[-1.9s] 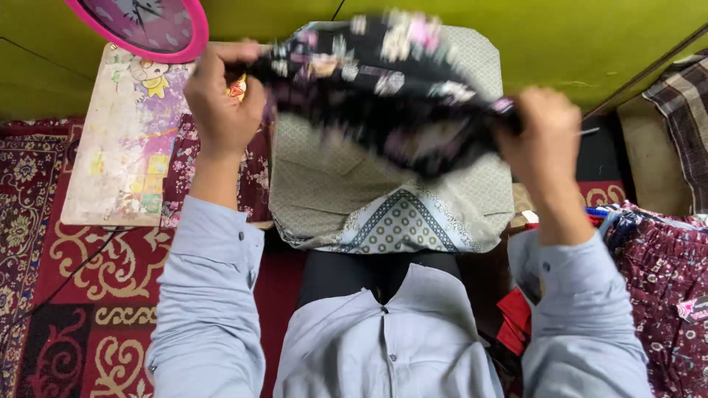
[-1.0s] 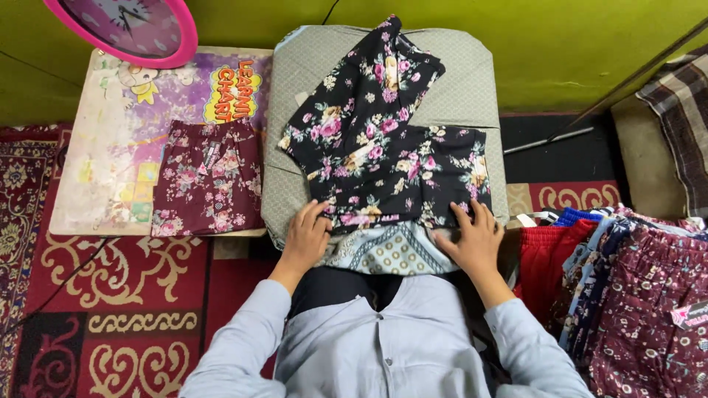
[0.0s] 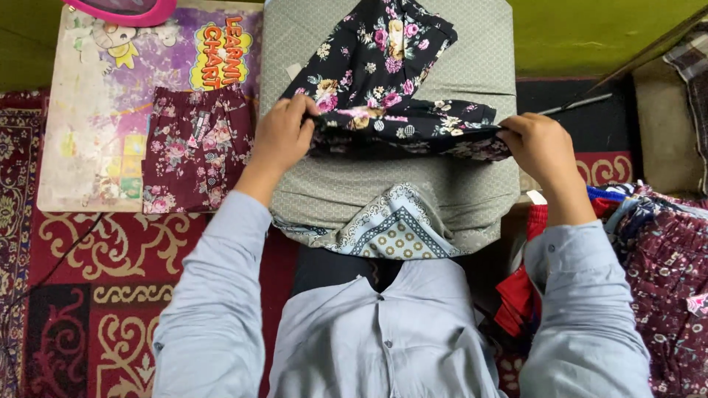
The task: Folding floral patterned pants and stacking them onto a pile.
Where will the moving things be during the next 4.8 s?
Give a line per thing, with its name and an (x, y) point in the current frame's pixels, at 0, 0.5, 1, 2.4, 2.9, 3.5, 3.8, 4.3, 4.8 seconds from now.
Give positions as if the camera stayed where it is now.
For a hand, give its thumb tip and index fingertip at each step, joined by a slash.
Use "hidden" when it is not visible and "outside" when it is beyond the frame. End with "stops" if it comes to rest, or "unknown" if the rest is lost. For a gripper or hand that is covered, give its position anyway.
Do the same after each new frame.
black floral pants: (382, 105) (373, 153) (379, 147) (386, 188) (388, 190) (390, 187) (386, 192) (386, 211) (400, 164)
left hand: (306, 119)/(313, 110) (317, 216)/(312, 204) (362, 185)/(346, 150) (370, 245)/(358, 200) (361, 198)/(341, 147) (368, 200)/(341, 147) (366, 193)/(341, 142) (302, 201)/(304, 182) (289, 125)/(293, 110)
right hand: (509, 134)/(506, 127) (481, 195)/(480, 185) (385, 197)/(407, 154) (453, 196)/(448, 170) (365, 195)/(367, 150) (366, 165)/(365, 122) (423, 107)/(417, 89) (457, 212)/(461, 192) (518, 103)/(512, 86)

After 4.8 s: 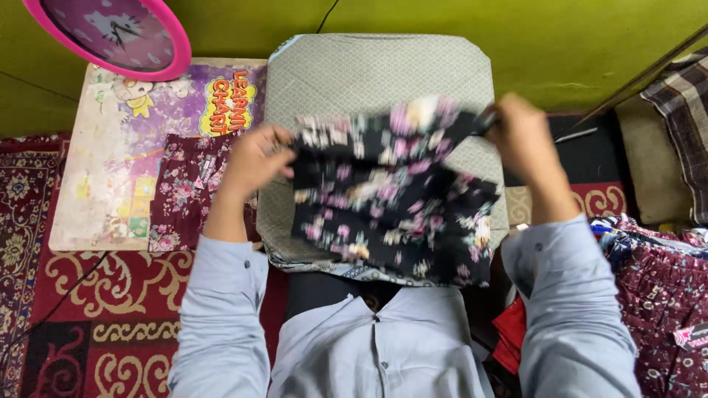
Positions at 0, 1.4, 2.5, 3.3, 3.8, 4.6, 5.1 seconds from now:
black floral pants: (389, 190) (372, 170) (374, 178) (375, 208) stops
left hand: (287, 156)/(290, 142) (326, 195)/(322, 179) (325, 199)/(309, 178) (294, 249)/(292, 217) (346, 195)/(329, 165) (314, 191)/(293, 164) (296, 219)/(284, 219)
right hand: (496, 133)/(489, 118) (430, 194)/(427, 173) (438, 167)/(445, 155) (467, 203)/(453, 186) (369, 193)/(378, 155) (429, 187)/(434, 169) (469, 232)/(467, 219)

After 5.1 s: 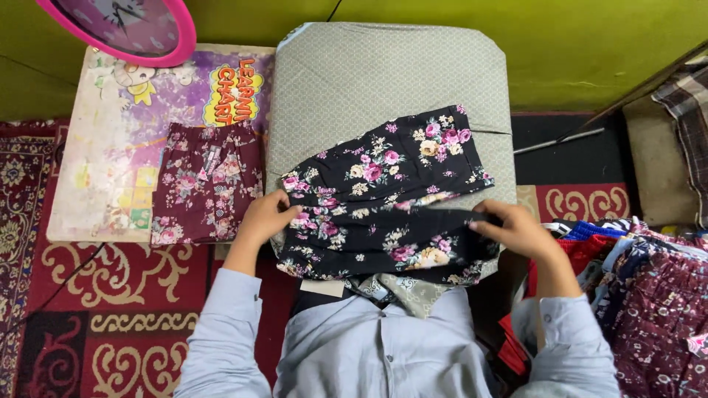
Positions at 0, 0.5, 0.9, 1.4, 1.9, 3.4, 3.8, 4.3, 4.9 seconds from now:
black floral pants: (385, 205) (378, 172) (374, 173) (372, 187) (371, 178) (393, 136) (390, 178) (394, 186) (386, 189)
left hand: (299, 212)/(287, 211) (302, 169)/(270, 144) (291, 168)/(268, 143) (261, 193)/(265, 178) (269, 194)/(268, 185) (300, 160)/(285, 151) (301, 221)/(286, 198) (349, 180)/(340, 151) (361, 192)/(334, 145)
right hand: (477, 231)/(475, 217) (459, 175)/(463, 163) (455, 185)/(456, 175) (494, 259)/(490, 252) (452, 159)/(451, 156) (482, 174)/(485, 181) (487, 212)/(484, 214) (475, 135)/(485, 130) (446, 137)/(460, 122)

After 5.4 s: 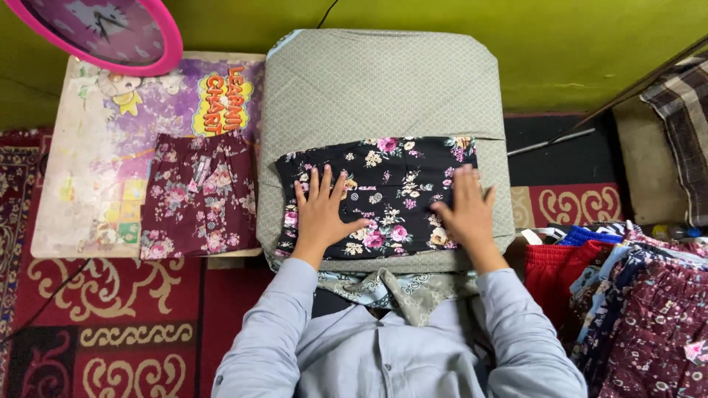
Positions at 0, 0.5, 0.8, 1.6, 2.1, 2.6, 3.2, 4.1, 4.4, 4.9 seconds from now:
left hand: (368, 226)/(343, 173) (366, 227)/(343, 174) (367, 226)/(344, 174) (329, 219)/(290, 167) (348, 206)/(324, 172) (350, 206)/(326, 172) (349, 206)/(324, 172) (298, 202)/(274, 177) (337, 208)/(308, 171) (356, 215)/(330, 172)
right hand: (429, 201)/(457, 169) (387, 187)/(406, 144) (403, 186)/(430, 149) (385, 189)/(399, 166) (368, 214)/(375, 179) (369, 196)/(377, 166) (368, 216)/(382, 178) (335, 224)/(329, 215) (496, 211)/(490, 195) (364, 227)/(377, 185)

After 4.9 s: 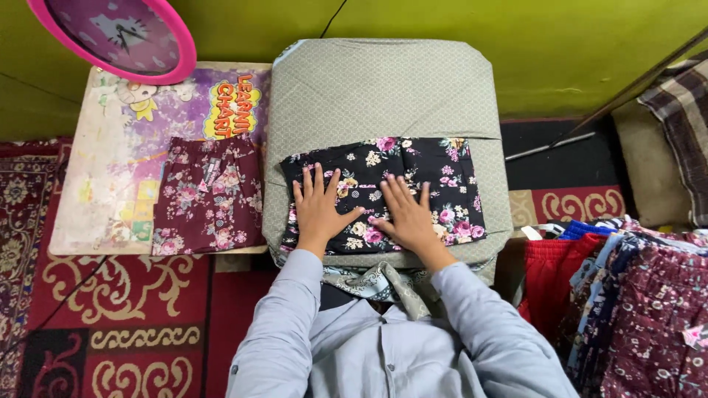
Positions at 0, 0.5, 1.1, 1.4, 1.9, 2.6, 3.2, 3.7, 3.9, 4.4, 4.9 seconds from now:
black floral pants: (383, 196) (378, 199) (382, 184) (413, 98) (387, 189) (392, 190) stops
left hand: (362, 211)/(337, 170) (350, 208)/(330, 178) (329, 145)/(330, 139) (302, 118)/(307, 117) (336, 219)/(332, 208) (360, 207)/(339, 167) (359, 207)/(340, 167) (359, 207)/(331, 165) (357, 209)/(332, 168) (357, 209)/(332, 168) (348, 217)/(318, 169)
right hand: (370, 223)/(382, 183) (419, 201)/(442, 172) (448, 137)/(439, 127) (518, 102)/(513, 101) (464, 203)/(468, 198) (403, 187)/(426, 157) (401, 192)/(419, 151) (464, 240)/(461, 224) (465, 238)/(466, 224) (466, 231)/(469, 228) (358, 224)/(360, 225)

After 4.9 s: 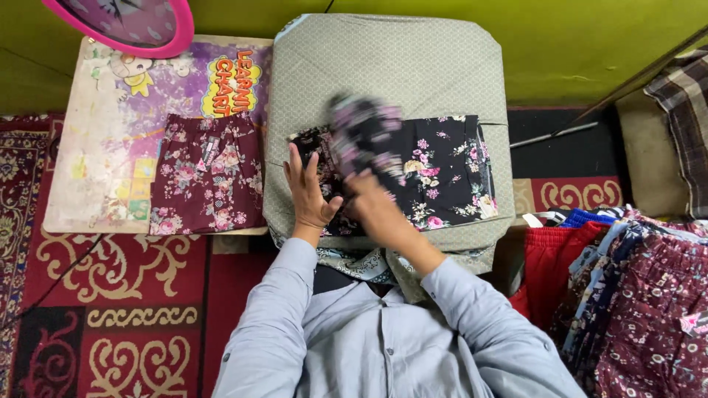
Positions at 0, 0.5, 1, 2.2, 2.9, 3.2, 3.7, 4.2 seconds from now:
left hand: (346, 199)/(316, 150) (350, 191)/(332, 158) (350, 190)/(333, 158) (333, 180)/(309, 148) (366, 200)/(345, 154) (365, 199)/(345, 152) (362, 199)/(344, 150) (330, 143)/(329, 127)
right hand: (356, 207)/(357, 208) (414, 194)/(429, 157) (411, 155)/(424, 122) (347, 217)/(347, 199) (382, 195)/(405, 156) (430, 177)/(456, 148) (422, 155)/(448, 128) (461, 134)/(445, 100)

